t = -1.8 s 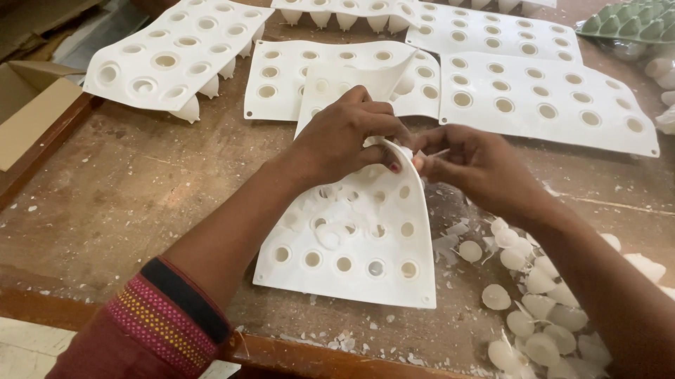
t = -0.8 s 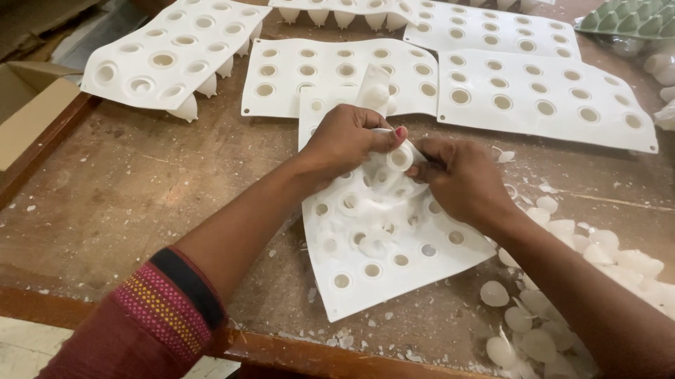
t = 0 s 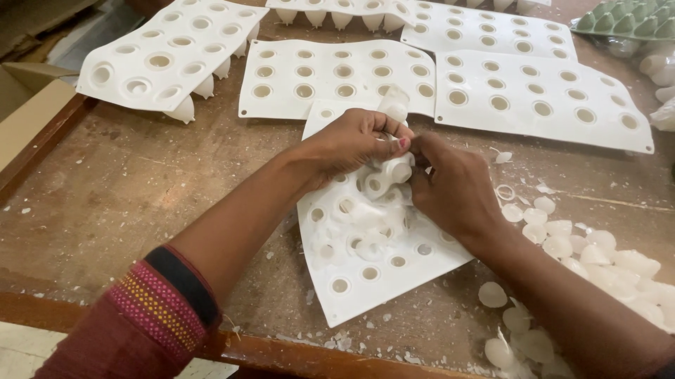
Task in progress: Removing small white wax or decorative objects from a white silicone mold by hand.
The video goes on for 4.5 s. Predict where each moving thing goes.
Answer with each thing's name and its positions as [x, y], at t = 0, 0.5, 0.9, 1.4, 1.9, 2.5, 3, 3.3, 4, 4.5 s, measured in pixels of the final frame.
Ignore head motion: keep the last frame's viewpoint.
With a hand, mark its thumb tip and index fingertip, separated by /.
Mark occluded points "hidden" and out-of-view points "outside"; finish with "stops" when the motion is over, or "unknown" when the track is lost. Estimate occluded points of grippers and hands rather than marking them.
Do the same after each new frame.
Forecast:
white silicone mold: [374, 200] [375, 204] [379, 206] [380, 215] [388, 217] [411, 202] [413, 173] [411, 178] [419, 182] [409, 183]
small white wax cone: [399, 171] [408, 175] [435, 172] hidden hidden hidden hidden hidden hidden hidden
left hand: [413, 145]/[406, 147] [410, 145]/[405, 135] [412, 156]/[418, 140] [414, 154]/[421, 145] [396, 117]/[388, 98] [372, 190]/[324, 192] [414, 169]/[395, 159] [421, 176]/[407, 158] [414, 172]/[410, 170] [411, 166]/[414, 162]
right hand: [410, 165]/[411, 151] [404, 183]/[400, 172] [428, 180]/[431, 173] [450, 175]/[447, 182] [460, 137]/[458, 150] [423, 173]/[432, 153] [431, 160]/[426, 142] [426, 162]/[420, 164] [435, 164]/[428, 158] [431, 161]/[424, 155]

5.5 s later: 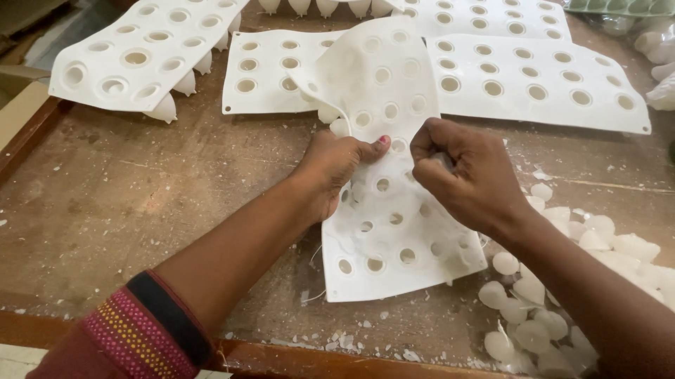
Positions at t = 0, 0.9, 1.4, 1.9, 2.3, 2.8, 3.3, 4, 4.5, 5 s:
white silicone mold: [390, 168] [407, 170] [402, 167] [407, 173] [412, 173] [409, 168] [407, 164] [402, 168] stops
small white wax cone: hidden [408, 145] [410, 141] [412, 159] [423, 158] hidden hidden hidden hidden hidden
left hand: [393, 145]/[384, 148] [390, 143]/[389, 138] [395, 136]/[394, 132] [404, 148]/[396, 153] [412, 146]/[404, 161] [397, 135]/[392, 137] [375, 114]/[377, 127] [390, 123]/[383, 139] [388, 123]/[396, 136] [392, 117]/[406, 131]
right hand: [426, 162]/[427, 165] [427, 143]/[477, 102] [426, 136]/[410, 148] [420, 147]/[414, 149] [434, 156]/[423, 145] [426, 132]/[461, 89] [488, 128]/[482, 141] [401, 155]/[411, 121] [415, 147]/[413, 130] [417, 148]/[421, 131]

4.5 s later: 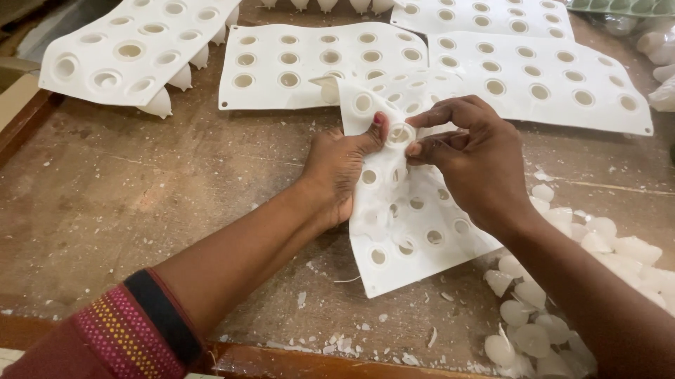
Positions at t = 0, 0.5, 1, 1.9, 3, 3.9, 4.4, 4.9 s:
white silicone mold: [399, 168] [396, 167] [390, 166] [394, 150] [399, 169] [414, 169] [422, 162] [419, 163]
small white wax cone: hidden hidden hidden [368, 111] [381, 138] hidden hidden hidden
left hand: [387, 122]/[395, 134] [392, 116]/[405, 129] [386, 117]/[388, 118] [363, 104]/[367, 112] [367, 128]/[367, 128] [392, 123]/[386, 135] [382, 122]/[372, 140] [380, 139]/[378, 147]
right hand: [414, 147]/[413, 128] [417, 147]/[421, 129] [397, 159]/[397, 138] [378, 157]/[388, 122] [385, 150]/[403, 139] [397, 149]/[405, 139] [376, 166]/[397, 135] [378, 168]/[394, 142]

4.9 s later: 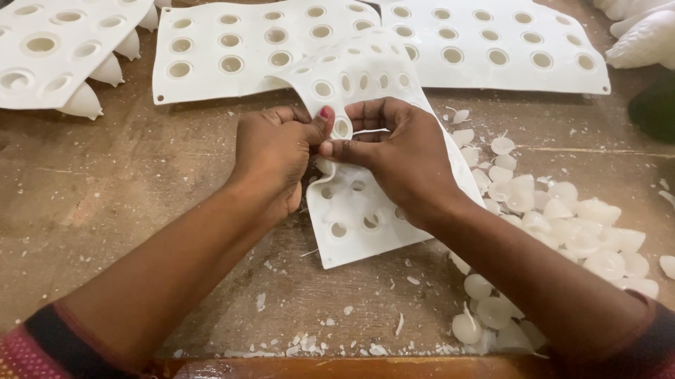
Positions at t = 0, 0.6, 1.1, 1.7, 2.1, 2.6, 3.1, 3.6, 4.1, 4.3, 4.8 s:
white silicone mold: [371, 142] [366, 145] [367, 149] [371, 140] [371, 129] [366, 124] [367, 123] [361, 138] [360, 146] [358, 134] [363, 116]
small white wax cone: hidden hidden hidden hidden hidden [344, 131] [342, 129] [344, 129] [338, 144] [332, 137] [353, 130]
left hand: [329, 119]/[328, 129] [324, 129]/[326, 120] [332, 105]/[332, 127] [322, 134]/[317, 139] [334, 142]/[318, 107] [341, 124]/[335, 137] [323, 128]/[328, 129] [326, 130]/[328, 124] [326, 152]/[333, 136] [323, 143]/[331, 134] [331, 122]/[326, 130]
right hand: [327, 151]/[345, 122] [346, 145]/[347, 125] [343, 126]/[342, 131] [480, 67]/[471, 92] [344, 169]/[357, 142] [365, 168]/[376, 156] [347, 148]/[359, 133] [362, 140]/[354, 134] [352, 146]/[343, 141] [348, 143]/[346, 138] [337, 131]/[342, 146]

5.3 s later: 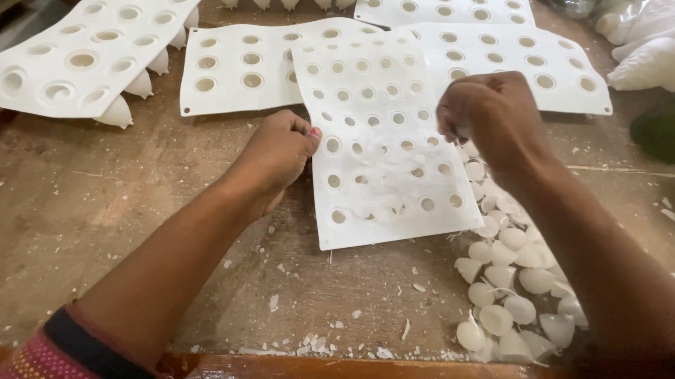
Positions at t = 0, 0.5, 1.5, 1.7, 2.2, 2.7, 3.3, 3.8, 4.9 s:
white silicone mold: [382, 137] [378, 141] [371, 143] [371, 144] [371, 143] [370, 148] [368, 145] [363, 143] [367, 152]
left hand: [323, 127]/[322, 137] [350, 139]/[350, 145] [347, 133]/[346, 146] [346, 132]/[346, 143] [345, 135]/[345, 144] [344, 133]/[346, 144] [335, 141]/[345, 143] [344, 129]/[347, 144] [350, 125]/[352, 128]
right hand: [445, 117]/[447, 126] [367, 163]/[371, 141] [368, 172]/[384, 161] [350, 176]/[368, 155] [350, 168]/[370, 145] [340, 175]/[371, 134] [356, 139]/[337, 106] [357, 134]/[372, 120] [374, 138]/[364, 136]

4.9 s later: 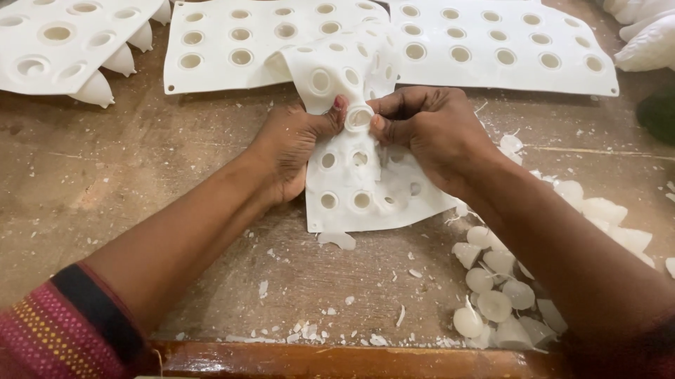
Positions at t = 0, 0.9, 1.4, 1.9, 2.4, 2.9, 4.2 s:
white silicone mold: [367, 137] [370, 122] [371, 120] [376, 119] [369, 120] [354, 117] [359, 126]
left hand: [349, 108]/[352, 112] [358, 112]/[355, 122] [353, 123]/[357, 121] [345, 104]/[346, 113] [348, 110]/[347, 102] [343, 102]/[331, 72] [341, 109]/[323, 85]
right hand: [374, 122]/[364, 119] [356, 155]/[392, 160] [357, 127]/[379, 155] [452, 100]/[444, 115] [391, 111]/[392, 93] [398, 109]/[379, 94] [405, 116]/[391, 123]

